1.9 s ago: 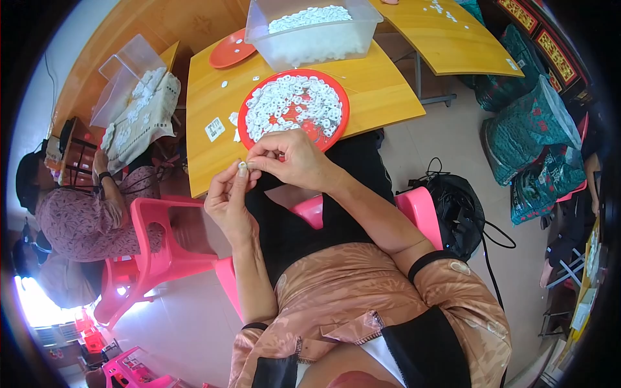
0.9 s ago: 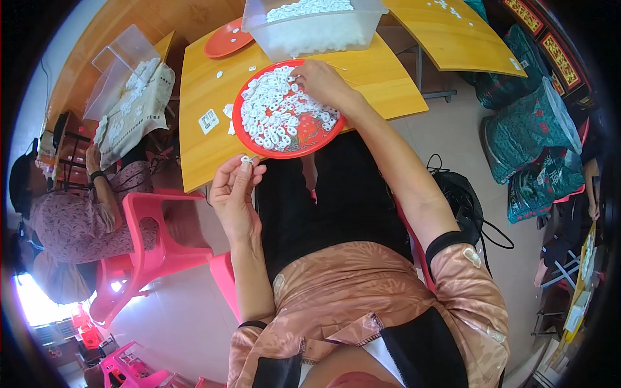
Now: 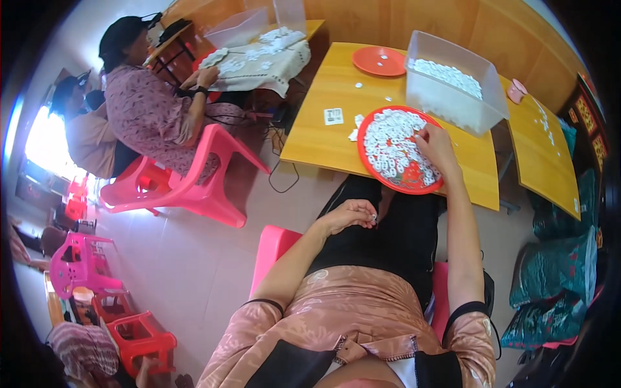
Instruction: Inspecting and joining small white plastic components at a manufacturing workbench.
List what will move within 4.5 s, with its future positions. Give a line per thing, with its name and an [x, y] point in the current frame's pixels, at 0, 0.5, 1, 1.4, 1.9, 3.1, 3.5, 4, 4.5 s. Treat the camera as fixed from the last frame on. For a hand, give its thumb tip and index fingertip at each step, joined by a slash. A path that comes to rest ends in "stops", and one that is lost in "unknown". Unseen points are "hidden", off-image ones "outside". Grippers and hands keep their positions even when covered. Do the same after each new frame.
small white plastic insert: [374, 220] [367, 214] [381, 182] [385, 172] [388, 174] [385, 176] stops
white plastic cord-lock shell: hidden hidden hidden [406, 157] [403, 167] [399, 173] [395, 175] [390, 174] [385, 174]
left hand: [374, 224]/[375, 222] [369, 219]/[371, 217] [379, 191]/[382, 185] [381, 182]/[382, 175] [381, 183]/[384, 177] [382, 184]/[381, 178] [386, 187]/[384, 182] [377, 185]/[376, 182] [376, 184]/[373, 180]
right hand: [423, 144]/[427, 143] [433, 139]/[434, 135] [422, 140]/[413, 131] [411, 165]/[402, 155] [407, 172]/[397, 162] [403, 179]/[396, 170] [401, 185]/[395, 175] [396, 183]/[391, 175] [394, 184]/[390, 172]

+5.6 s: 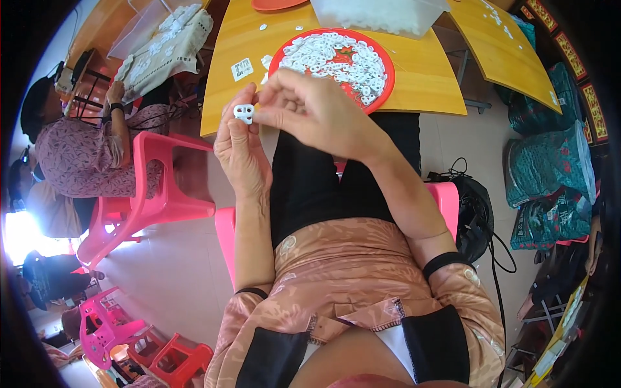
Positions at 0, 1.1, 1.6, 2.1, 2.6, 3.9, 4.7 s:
small white plastic insert: [244, 119] [257, 130] [250, 120] [260, 106] hidden hidden hidden
white plastic cord-lock shell: [244, 112] [266, 133] [254, 119] [264, 103] hidden hidden hidden
left hand: [234, 126]/[250, 103] [242, 144]/[272, 122] [240, 135]/[261, 111] [263, 120]/[268, 99] [272, 114]/[279, 101] [334, 74]/[334, 70] [319, 107]/[315, 94]
right hand: [263, 124]/[266, 111] [269, 157]/[274, 140] [267, 127]/[268, 138] [274, 101]/[274, 122] outside [357, 51]/[361, 50] [349, 105]/[337, 88]

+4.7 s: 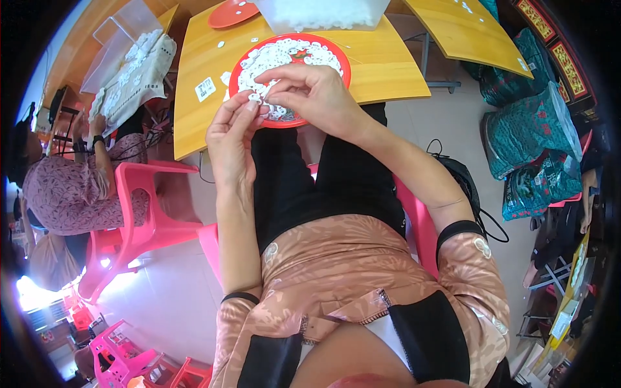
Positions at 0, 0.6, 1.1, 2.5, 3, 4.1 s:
small white plastic insert: [255, 98] [255, 108] [258, 120] [254, 127] [239, 126] [247, 130]
left hand: [254, 113]/[250, 102] [253, 120]/[249, 110] [258, 133]/[252, 121] [252, 141]/[251, 131] [237, 141]/[238, 131] [245, 142]/[243, 133]
right hand: [277, 106]/[265, 93] [274, 114]/[261, 99] [280, 126]/[270, 106] [278, 135]/[276, 113] [296, 101]/[295, 101] [270, 116]/[267, 122]

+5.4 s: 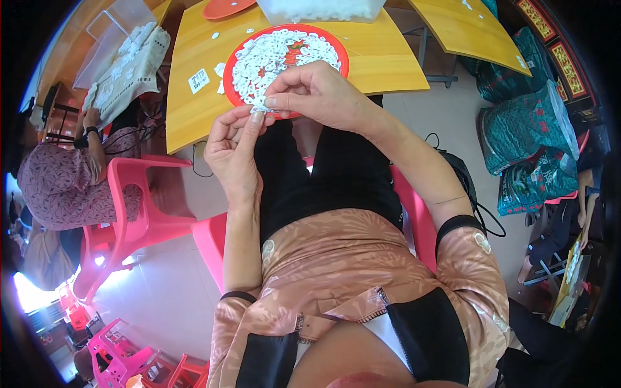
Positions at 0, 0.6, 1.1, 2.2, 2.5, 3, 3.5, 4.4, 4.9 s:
small white plastic insert: [258, 112] [269, 113] [275, 125] hidden hidden [261, 102] [254, 101] [264, 115] [271, 110]
white plastic cord-lock shell: [262, 104] [271, 106] [276, 116] hidden hidden hidden hidden [274, 100] [275, 105]
left hand: [258, 123]/[252, 115] [270, 125]/[262, 115] [283, 135]/[279, 107] [251, 117]/[253, 109] [253, 120]/[246, 108] [260, 118]/[251, 104] [250, 116]/[244, 105] [261, 123]/[256, 104] [270, 123]/[260, 103]
right hand: [273, 112]/[272, 111] [286, 115]/[284, 114] [289, 121]/[288, 126] [275, 101]/[272, 104] [273, 104]/[266, 107] [277, 97]/[269, 101] [282, 95]/[275, 98] [281, 108]/[276, 115] [286, 113]/[286, 114]

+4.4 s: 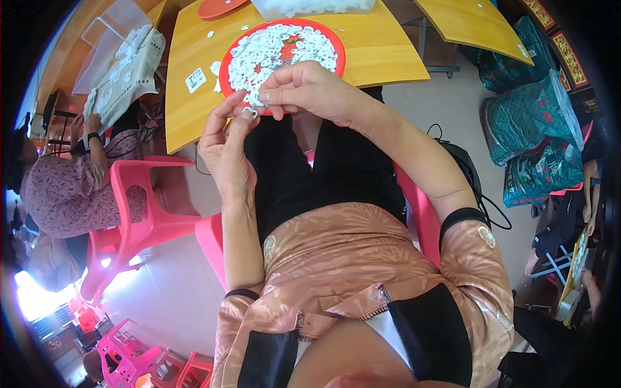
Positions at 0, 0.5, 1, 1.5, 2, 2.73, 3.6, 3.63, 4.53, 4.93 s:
small white plastic insert: [249, 113] [256, 107] [262, 106] [255, 110] [252, 103] [256, 111] [242, 99] [242, 103] hidden hidden
white plastic cord-lock shell: [258, 97] [260, 102] [265, 100] [258, 104] [255, 101] [255, 105] [245, 95] [243, 98] hidden hidden
left hand: [246, 121]/[241, 102] [256, 120]/[245, 101] [260, 119]/[251, 102] [254, 121]/[264, 101] [249, 115]/[253, 100] [240, 123]/[256, 98] [220, 122]/[238, 95] [215, 125]/[235, 96] [201, 119]/[218, 106] [210, 119]/[226, 110]
right hand: [265, 104]/[261, 112] [271, 109]/[272, 110] [279, 107]/[278, 110] [268, 111]/[275, 124] [264, 111]/[266, 124] [267, 129]/[262, 104] [254, 110]/[260, 121] [253, 111]/[261, 125] [298, 41]/[301, 43] [291, 41]/[292, 43]

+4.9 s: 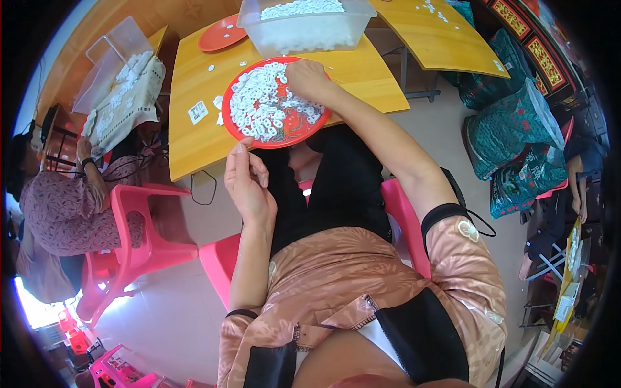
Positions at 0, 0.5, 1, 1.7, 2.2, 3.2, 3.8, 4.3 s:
small white plastic insert: hidden hidden hidden hidden hidden hidden [266, 75] [258, 47]
left hand: [241, 156]/[253, 149] [257, 145]/[260, 136] [278, 133]/[278, 125] [293, 142]/[290, 131] [297, 145]/[296, 137] [303, 144]/[310, 134] [265, 80]/[266, 78] [255, 51]/[256, 48]
right hand: [296, 87]/[297, 88] [276, 121]/[278, 119] [283, 123]/[285, 128] [273, 115]/[279, 107] [290, 112]/[289, 106] [290, 80]/[294, 78] [291, 74]/[292, 72] [274, 41]/[271, 38]

